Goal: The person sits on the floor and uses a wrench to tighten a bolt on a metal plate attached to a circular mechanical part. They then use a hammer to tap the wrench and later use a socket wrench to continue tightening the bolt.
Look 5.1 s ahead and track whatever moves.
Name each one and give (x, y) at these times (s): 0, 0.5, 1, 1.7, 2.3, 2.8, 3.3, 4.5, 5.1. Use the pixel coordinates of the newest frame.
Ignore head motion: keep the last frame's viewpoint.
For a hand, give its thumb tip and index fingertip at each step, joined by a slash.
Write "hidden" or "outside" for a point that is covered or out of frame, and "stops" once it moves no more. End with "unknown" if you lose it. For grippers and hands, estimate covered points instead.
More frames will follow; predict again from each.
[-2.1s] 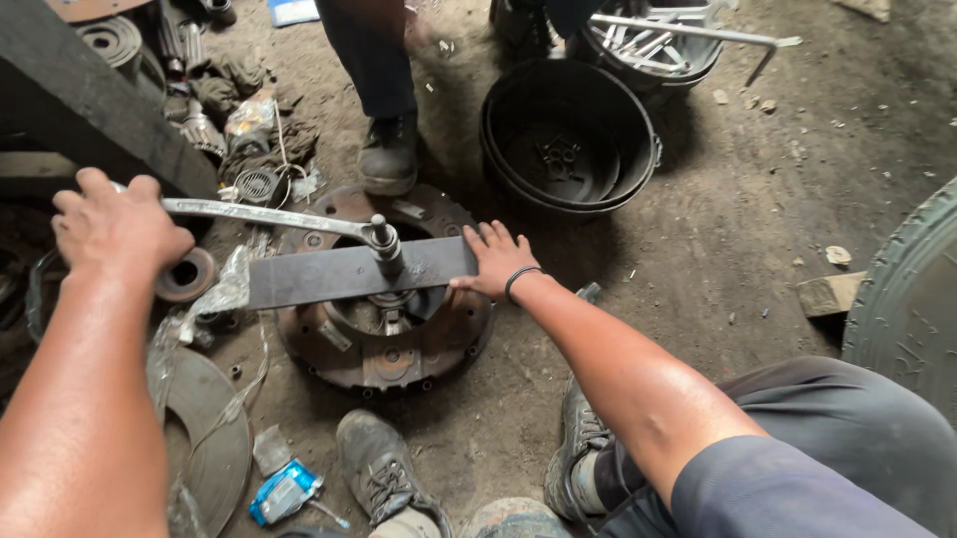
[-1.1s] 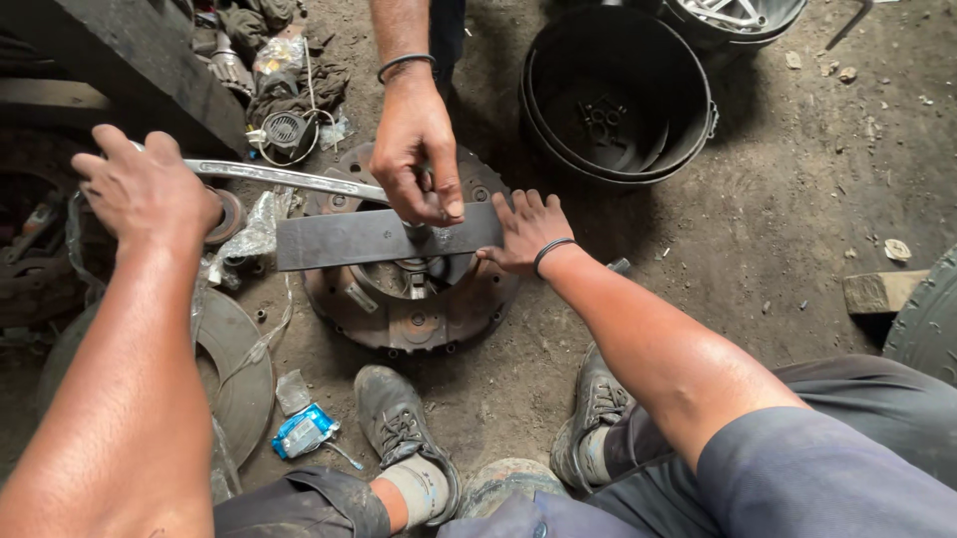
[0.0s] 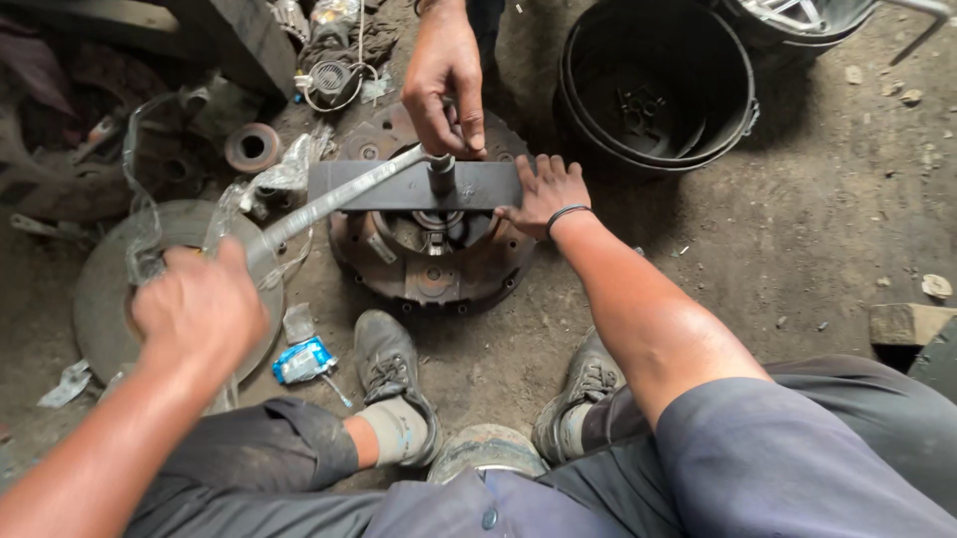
long silver ring wrench: (311, 214) (330, 231) (353, 245) (531, 250) (561, 241) (541, 269) (542, 264) (583, 118) (573, 118)
flat grey metal bar: (419, 187) (410, 192) (413, 181) (413, 179) (448, 234) (448, 234) (464, 211) (470, 136) (484, 188)
threaded bolt with nut and sleeve: (441, 170) (441, 170) (441, 170) (441, 170) (441, 170) (441, 170) (469, 182) (476, 135) (483, 159)
rusty round clutch pressure plate: (432, 217) (432, 217) (432, 217) (432, 217) (432, 217) (432, 217) (459, 225) (458, 194) (466, 215)
left hand: (246, 291)/(222, 259) (303, 301)/(283, 325) (319, 282)/(308, 315) (590, 281)/(604, 303) (604, 308)/(614, 300) (577, 302)/(588, 282) (463, 165)/(454, 148) (495, 165)/(482, 159) (448, 135)/(472, 132)
right hand: (498, 213)/(524, 155) (497, 220)/(522, 162) (493, 223)/(524, 159) (499, 214)/(524, 149) (554, 279)/(582, 252) (559, 327)/(588, 271) (550, 330)/(581, 309) (675, 77)/(680, 60) (585, 119)/(577, 119)

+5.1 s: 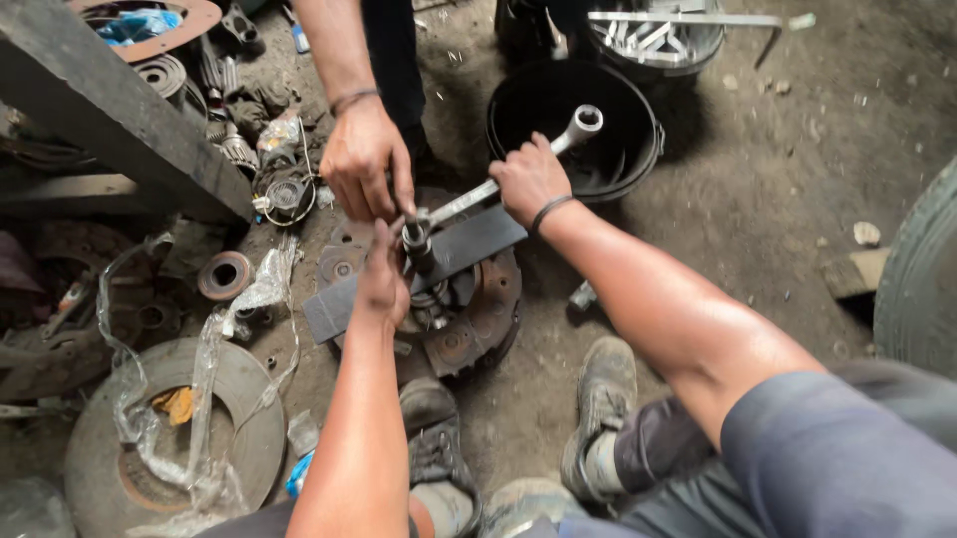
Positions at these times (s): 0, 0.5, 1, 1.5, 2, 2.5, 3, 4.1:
long silver ring wrench: (498, 182) (504, 190) (502, 267) (515, 264) (528, 198) (506, 179) (510, 255) (527, 225)
flat grey metal bar: (422, 269) (431, 271) (436, 260) (421, 270) (429, 243) (425, 249) (430, 261) (427, 246)
threaded bolt with nut and sleeve: (417, 242) (423, 239) (428, 238) (417, 243) (428, 227) (427, 229) (428, 236) (426, 224)
left hand: (388, 223)/(411, 214) (399, 221)/(412, 224) (407, 214)/(410, 216) (397, 212)/(411, 215) (405, 210)/(415, 211) (409, 216)/(422, 214) (408, 210)/(422, 213) (401, 202)/(410, 210)
right hand: (508, 181)/(502, 182) (520, 189)/(516, 189) (519, 290)/(524, 280) (585, 283)/(590, 280) (587, 172)/(596, 170) (533, 172)/(525, 171) (520, 283)/(531, 271) (593, 224)/(600, 226)

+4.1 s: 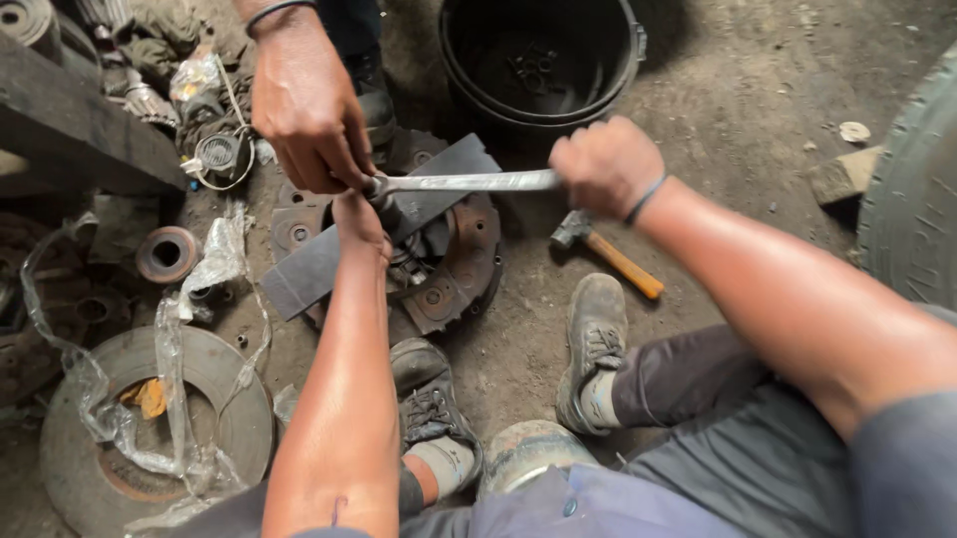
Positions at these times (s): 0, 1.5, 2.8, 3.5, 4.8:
long silver ring wrench: (493, 181) (489, 229) (465, 117) (487, 223) (505, 176)
flat grey metal bar: (386, 223) (391, 246) (394, 228) (391, 239) (391, 214)
threaded bolt with nut and sleeve: (381, 197) (386, 218) (390, 206) (389, 208) (383, 187)
right hand: (565, 170)/(572, 171) (503, 236)/(503, 225) (453, 133)/(457, 133) (460, 229)/(470, 221) (569, 170)/(585, 161)

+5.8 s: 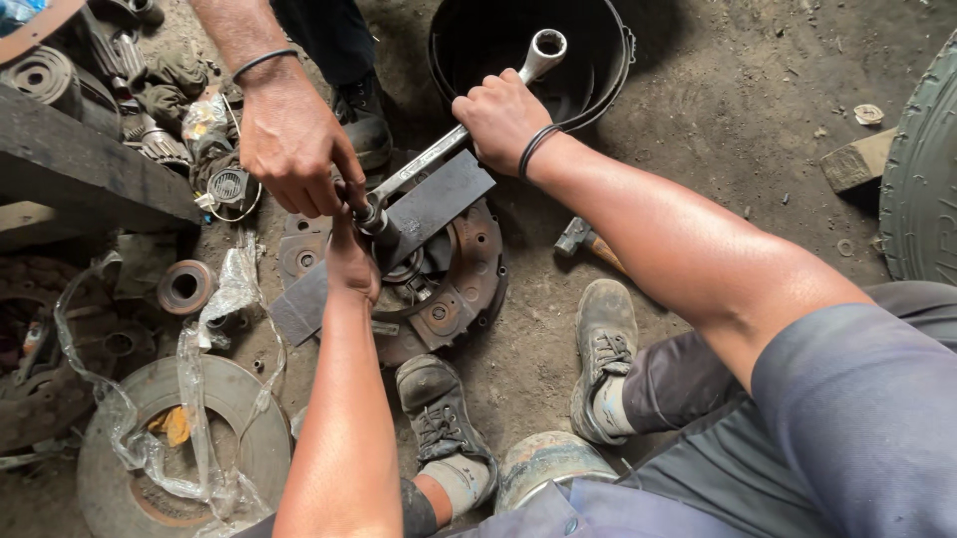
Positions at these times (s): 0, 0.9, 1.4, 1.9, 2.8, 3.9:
long silver ring wrench: (456, 138) (484, 186) (490, 187) (492, 190) (485, 232) (456, 113)
left hand: (340, 201)/(362, 189) (342, 199)/(366, 196) (343, 194)/(375, 201) (345, 194)/(377, 204) (344, 194)/(370, 194) (350, 190)/(366, 183)
right hand: (481, 124)/(477, 124) (504, 189)/(517, 181) (505, 198)/(513, 187) (503, 208)/(514, 195) (511, 238)/(513, 235) (506, 54)/(505, 45)

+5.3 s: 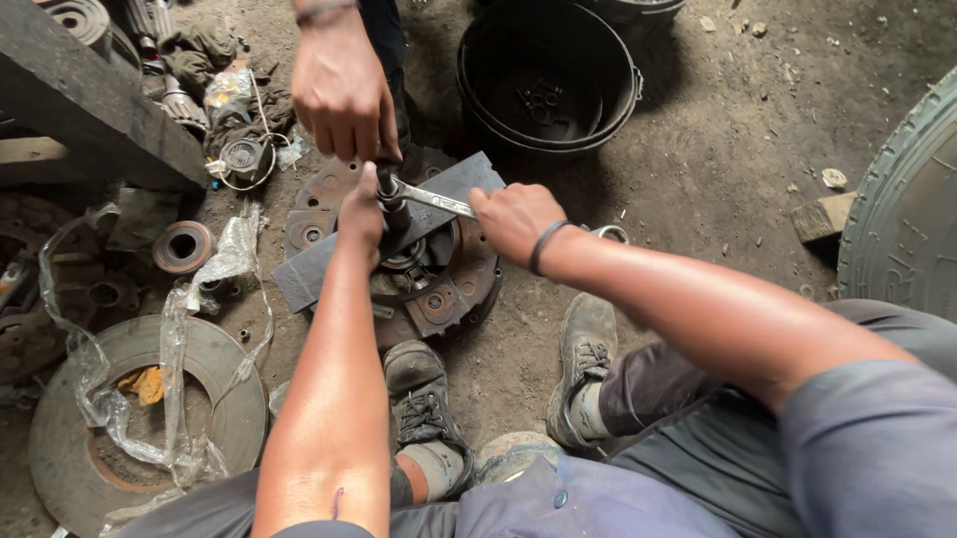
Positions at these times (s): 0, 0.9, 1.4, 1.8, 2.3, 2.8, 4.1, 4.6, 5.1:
long silver ring wrench: (493, 218) (476, 121) (470, 140) (472, 137) (499, 187) (497, 186) (464, 123) (485, 218) (493, 231)
right hand: (493, 217)/(492, 208) (532, 69)/(536, 64) (475, 138)/(476, 141) (480, 134)/(482, 137) (505, 196)/(516, 191) (536, 191)/(541, 183) (490, 119)/(482, 120) (502, 243)/(514, 232) (517, 243)/(520, 235)

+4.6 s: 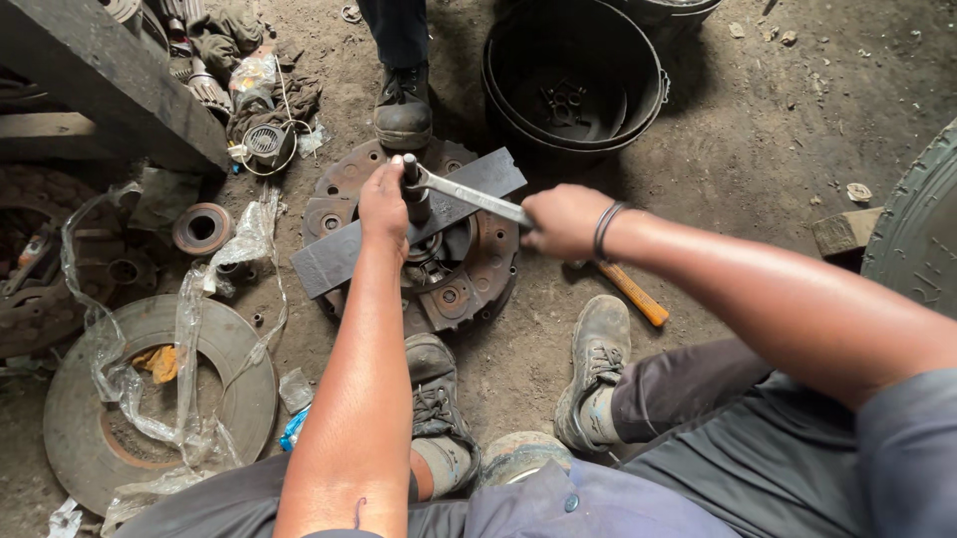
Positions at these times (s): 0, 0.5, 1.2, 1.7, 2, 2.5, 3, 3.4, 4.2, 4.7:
long silver ring wrench: (511, 211) (519, 224) (521, 171) (503, 117) (497, 125) (530, 167) (530, 209) (520, 212) (481, 117) (487, 114)
flat grey metal bar: (413, 220) (413, 223) (408, 205) (428, 208) (428, 212) (425, 220) (423, 220) (415, 226) (406, 199) (405, 223)
left hand: (396, 160)/(411, 162) (396, 165)/(419, 175) (390, 144)/(409, 157) (409, 161)/(430, 168) (402, 162)/(428, 165) (401, 168)/(419, 164) (403, 168)/(418, 173) (399, 159)/(420, 175) (390, 161)/(408, 164) (388, 150)/(411, 161)
right hand: (527, 237)/(540, 226) (543, 238)/(547, 229) (596, 159)/(601, 163) (556, 63)/(557, 51) (506, 123)/(503, 117) (534, 168)/(536, 167) (529, 214)/(536, 211) (580, 220)/(585, 220) (530, 57)/(536, 54) (495, 94)/(511, 101)

